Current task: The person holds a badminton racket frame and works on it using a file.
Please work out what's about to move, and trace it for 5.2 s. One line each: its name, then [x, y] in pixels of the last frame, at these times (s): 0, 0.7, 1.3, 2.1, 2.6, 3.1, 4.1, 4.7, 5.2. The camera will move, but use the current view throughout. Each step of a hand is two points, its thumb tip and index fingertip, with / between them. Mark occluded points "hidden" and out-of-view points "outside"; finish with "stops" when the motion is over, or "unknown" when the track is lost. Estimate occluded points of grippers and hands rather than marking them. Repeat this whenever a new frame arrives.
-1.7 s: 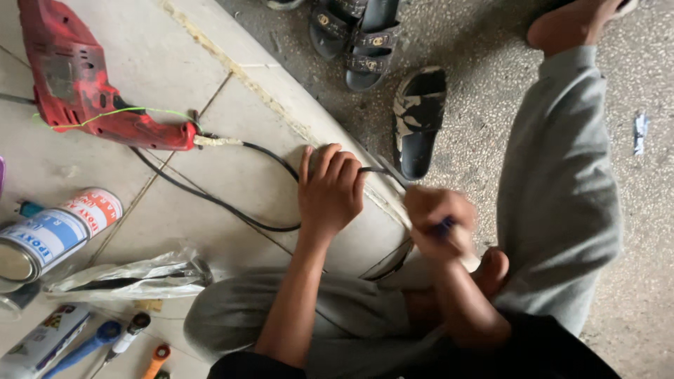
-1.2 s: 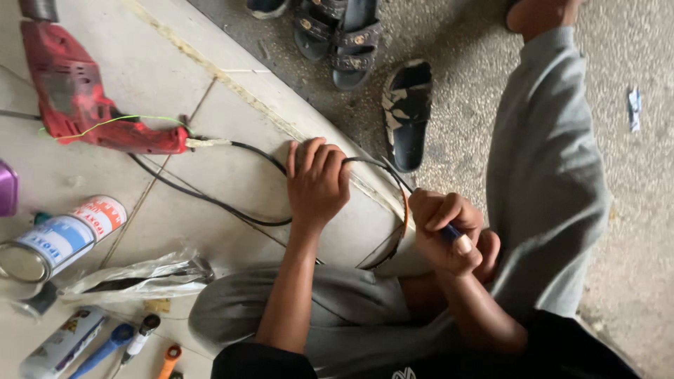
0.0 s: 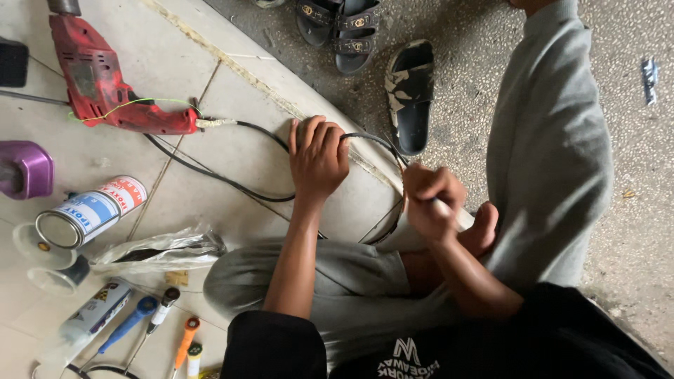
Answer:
black, orange and white badminton racket frame: [356, 136] [353, 194] [342, 165] [216, 157] [189, 143] [219, 224] [267, 210] [209, 220] [209, 213]
flat metal file with blue handle: [408, 168] [405, 156] [399, 136] [369, 133] [352, 105] [408, 141] [354, 169] [320, 133] [331, 145]
left hand: [346, 137]/[341, 140] [311, 157]/[311, 157] [289, 186]/[286, 180] [300, 258]/[296, 249] [160, 194]/[143, 173] [240, 203]/[250, 184] [239, 162]/[223, 198] [233, 179]/[236, 149] [235, 165]/[232, 141]
right hand: [428, 206]/[420, 197] [397, 162]/[403, 137] [392, 149]/[397, 145] [348, 133]/[360, 143] [329, 114]/[338, 116] [404, 142]/[408, 144] [380, 198]/[373, 166] [348, 152]/[329, 135] [373, 177]/[346, 156]

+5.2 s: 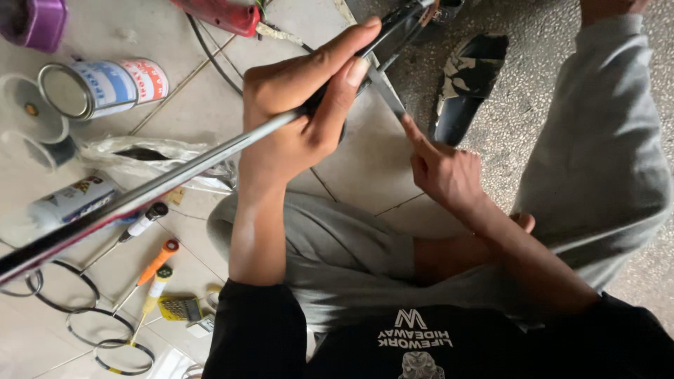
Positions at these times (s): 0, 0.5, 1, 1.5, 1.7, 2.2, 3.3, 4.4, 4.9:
black, orange and white badminton racket frame: [305, 109] [310, 111] [322, 94] [327, 94] [326, 97] [304, 109] [277, 148] [272, 139] [273, 136]
flat metal file with blue handle: [394, 101] [398, 87] [401, 86] [400, 73] [401, 90] [388, 69] [383, 104] [388, 92] [372, 55]
left hand: [358, 63]/[372, 29] [369, 62]/[381, 27] [382, 46]/[398, 10] [384, 48]/[400, 14] [381, 49]/[397, 14] [353, 60]/[368, 25] [308, 114]/[321, 91] [302, 106]/[316, 82] [316, 100]/[327, 64]
right hand: [422, 149]/[408, 118] [417, 119]/[413, 89] [419, 130]/[414, 98] [422, 112]/[411, 79] [419, 139]/[414, 105] [406, 111]/[400, 80] [411, 147]/[393, 113] [417, 137]/[400, 107] [406, 100]/[388, 73]

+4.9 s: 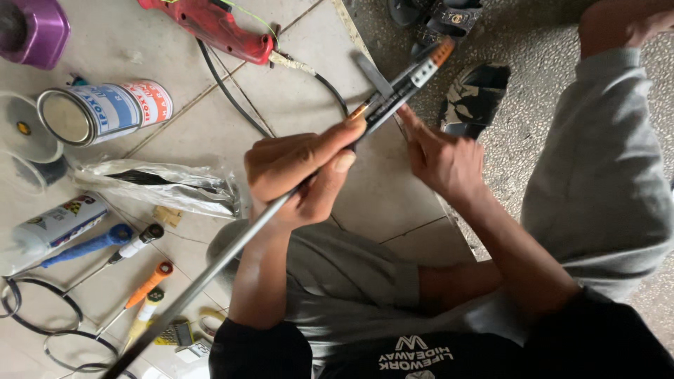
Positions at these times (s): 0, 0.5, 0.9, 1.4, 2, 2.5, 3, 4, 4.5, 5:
black, orange and white badminton racket frame: [297, 189] [320, 214] [314, 209] [308, 190] [334, 195] [352, 192] [364, 190] [326, 194] [281, 172] [266, 167]
flat metal file with blue handle: [383, 87] [390, 113] [386, 87] [393, 128] [384, 101] [402, 132] [396, 105] [388, 110] [387, 139] [383, 111]
left hand: [342, 152]/[358, 120] [367, 186]/[392, 161] [358, 178]/[382, 151] [366, 146]/[382, 114] [383, 145]/[396, 109] [401, 136]/[413, 100] [417, 133]/[427, 96] [375, 142]/[381, 106] [315, 123]/[321, 87] [301, 116]/[303, 80]
right hand: [415, 133]/[399, 106] [421, 154]/[406, 126] [415, 129]/[397, 104] [425, 164]/[405, 138] [411, 143]/[405, 114] [429, 174]/[418, 146] [424, 147]/[413, 117] [413, 143]/[406, 117] [425, 181]/[407, 150] [413, 145]/[403, 121]

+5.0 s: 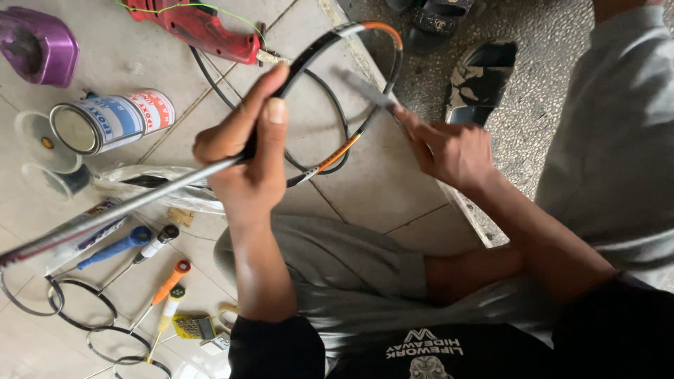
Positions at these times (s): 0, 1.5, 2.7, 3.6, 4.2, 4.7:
black, orange and white badminton racket frame: [242, 158] [182, 99] [300, 208] [368, 267] stops
flat metal file with blue handle: [376, 97] [382, 79] [391, 130] [388, 98] [380, 103] [391, 93]
left hand: [272, 105]/[272, 70] [195, 47]/[205, 20] [325, 175]/[330, 148] [414, 244]/[450, 227] [413, 250]/[451, 237] [416, 250]/[454, 230]
right hand: [410, 128]/[396, 105] [436, 103]/[407, 85] [424, 168]/[404, 146] [410, 154]/[394, 115] [410, 155]/[392, 120] [415, 145]/[400, 109]

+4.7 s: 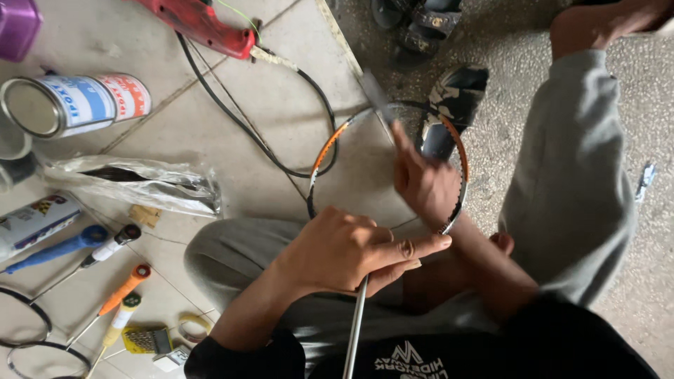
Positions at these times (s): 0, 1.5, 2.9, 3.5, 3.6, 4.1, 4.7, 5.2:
black, orange and white badminton racket frame: [364, 276] [360, 271] [310, 149] [312, 176] [312, 181] [310, 202] [306, 198] [324, 196]
flat metal file with blue handle: [382, 107] [382, 125] [384, 92] [384, 117] [376, 102] [377, 144] [386, 141] [381, 101]
left hand: [412, 259]/[449, 241] [406, 254]/[444, 233] [373, 111]/[393, 65] [372, 133]/[397, 96] [371, 138]/[398, 104] [366, 163]/[390, 126] [364, 155]/[384, 121] [378, 151]/[402, 114]
right hand: [402, 159]/[390, 124] [396, 175]/[387, 142] [415, 130]/[401, 102] [406, 149]/[396, 122] [403, 146]/[394, 118] [402, 179]/[387, 152] [410, 180]/[398, 150] [403, 146]/[400, 118]

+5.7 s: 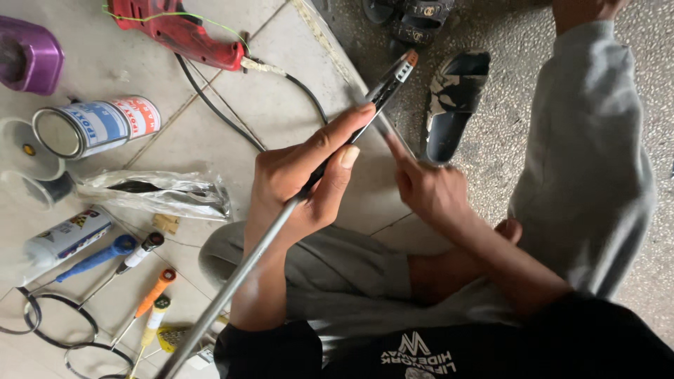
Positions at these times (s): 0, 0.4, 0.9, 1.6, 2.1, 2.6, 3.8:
black, orange and white badminton racket frame: [301, 196] [299, 190] [298, 194] [280, 213] [234, 180] [178, 114] [248, 140]
flat metal file with blue handle: [381, 122] [381, 118] [376, 107] [366, 118] [362, 118] [365, 122] [371, 87]
left hand: [348, 148]/[364, 113] [348, 145]/[363, 108] [345, 147]/[363, 109] [329, 171]/[337, 137] [264, 138]/[274, 101] [202, 69]/[207, 37] [286, 89]/[291, 53]
right hand: [406, 165]/[392, 131] [405, 164]/[392, 129] [402, 149]/[394, 117] [406, 153]/[386, 129] [402, 156]/[384, 130] [404, 151]/[386, 127] [407, 125]/[393, 97]

